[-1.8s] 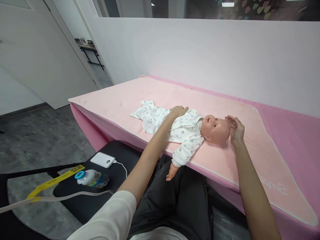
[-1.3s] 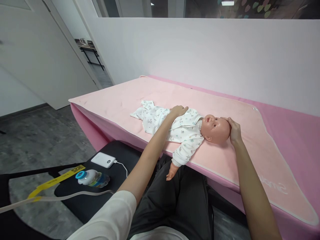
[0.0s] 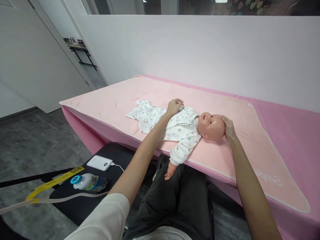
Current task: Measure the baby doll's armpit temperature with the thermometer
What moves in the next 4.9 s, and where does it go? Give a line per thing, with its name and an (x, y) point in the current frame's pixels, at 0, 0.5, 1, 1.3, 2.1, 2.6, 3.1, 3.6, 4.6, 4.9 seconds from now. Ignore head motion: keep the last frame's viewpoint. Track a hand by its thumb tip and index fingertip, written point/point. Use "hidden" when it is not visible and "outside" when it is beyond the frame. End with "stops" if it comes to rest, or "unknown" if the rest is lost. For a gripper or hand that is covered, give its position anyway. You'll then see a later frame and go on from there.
glass thermometer with blue end: hidden hidden hidden hidden hidden (188, 89) (181, 87) (217, 150) (221, 156) (221, 156)
left hand: (182, 102)/(183, 103) (191, 119)/(191, 116) (193, 127)/(192, 122) (190, 115)/(190, 115) (187, 108)/(187, 106) (187, 109)/(185, 111) (187, 108)/(185, 111) (188, 111)/(189, 112) (188, 114)/(189, 114) (189, 119)/(190, 119)
right hand: (221, 116)/(214, 116) (221, 116)/(214, 117) (221, 116)/(214, 117) (221, 115)/(216, 117) (194, 112)/(192, 115) (218, 92)/(210, 96) (207, 92)/(200, 90) (232, 156)/(228, 152) (189, 121)/(184, 119) (189, 120)/(185, 120)

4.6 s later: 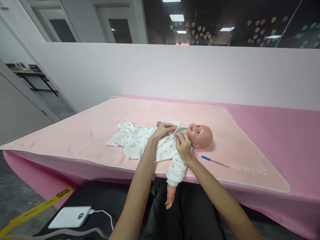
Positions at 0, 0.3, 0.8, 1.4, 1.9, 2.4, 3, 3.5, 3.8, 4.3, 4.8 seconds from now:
left hand: (177, 129)/(177, 128) (178, 134)/(179, 133) (178, 134)/(179, 133) (178, 133)/(178, 131) (178, 137)/(179, 133) (178, 136)/(180, 133) (177, 136)/(179, 131) (176, 134)/(178, 130) (164, 143)/(168, 138) (160, 140)/(164, 136) (161, 140)/(165, 137)
right hand: (179, 136)/(173, 134) (179, 135)/(175, 136) (180, 136)/(176, 136) (178, 134)/(178, 134) (179, 134)/(177, 134) (180, 137)/(178, 135) (182, 136)/(176, 133) (181, 135)/(177, 134) (171, 139)/(167, 139) (171, 140)/(167, 139) (167, 139)/(165, 140)

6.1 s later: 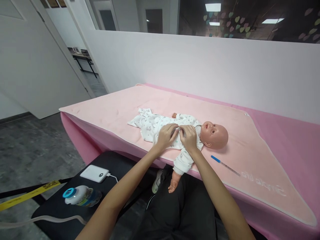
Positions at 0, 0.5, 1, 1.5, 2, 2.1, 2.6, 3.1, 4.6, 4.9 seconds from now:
left hand: (178, 130)/(179, 127) (178, 130)/(179, 129) (177, 130)/(179, 130) (177, 130)/(177, 131) (176, 130)/(177, 131) (176, 130)/(177, 131) (176, 130)/(177, 131) (175, 132)/(176, 128) (169, 134)/(172, 130) (168, 133)/(171, 130)
right hand: (182, 130)/(178, 129) (182, 130)/(178, 129) (182, 130)/(178, 130) (182, 130)/(179, 131) (180, 132)/(179, 132) (180, 132)/(179, 132) (179, 132)/(179, 131) (180, 132)/(181, 131) (172, 131)/(171, 132) (172, 131)/(171, 131)

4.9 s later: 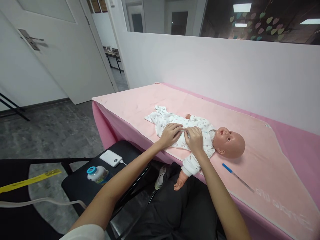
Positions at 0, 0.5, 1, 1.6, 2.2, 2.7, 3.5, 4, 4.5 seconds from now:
left hand: (181, 132)/(184, 130) (181, 132)/(184, 131) (180, 132)/(183, 132) (180, 132)/(182, 132) (180, 129)/(180, 129) (183, 132)/(181, 135) (180, 128)/(179, 125) (177, 126)/(178, 124) (174, 119)/(175, 118)
right hand: (185, 131)/(184, 131) (186, 131)/(184, 132) (186, 131)/(184, 132) (187, 131)/(184, 131) (189, 130)/(187, 131) (189, 131)/(187, 132) (191, 132)/(188, 132) (190, 133)/(188, 131) (196, 135)/(193, 133)

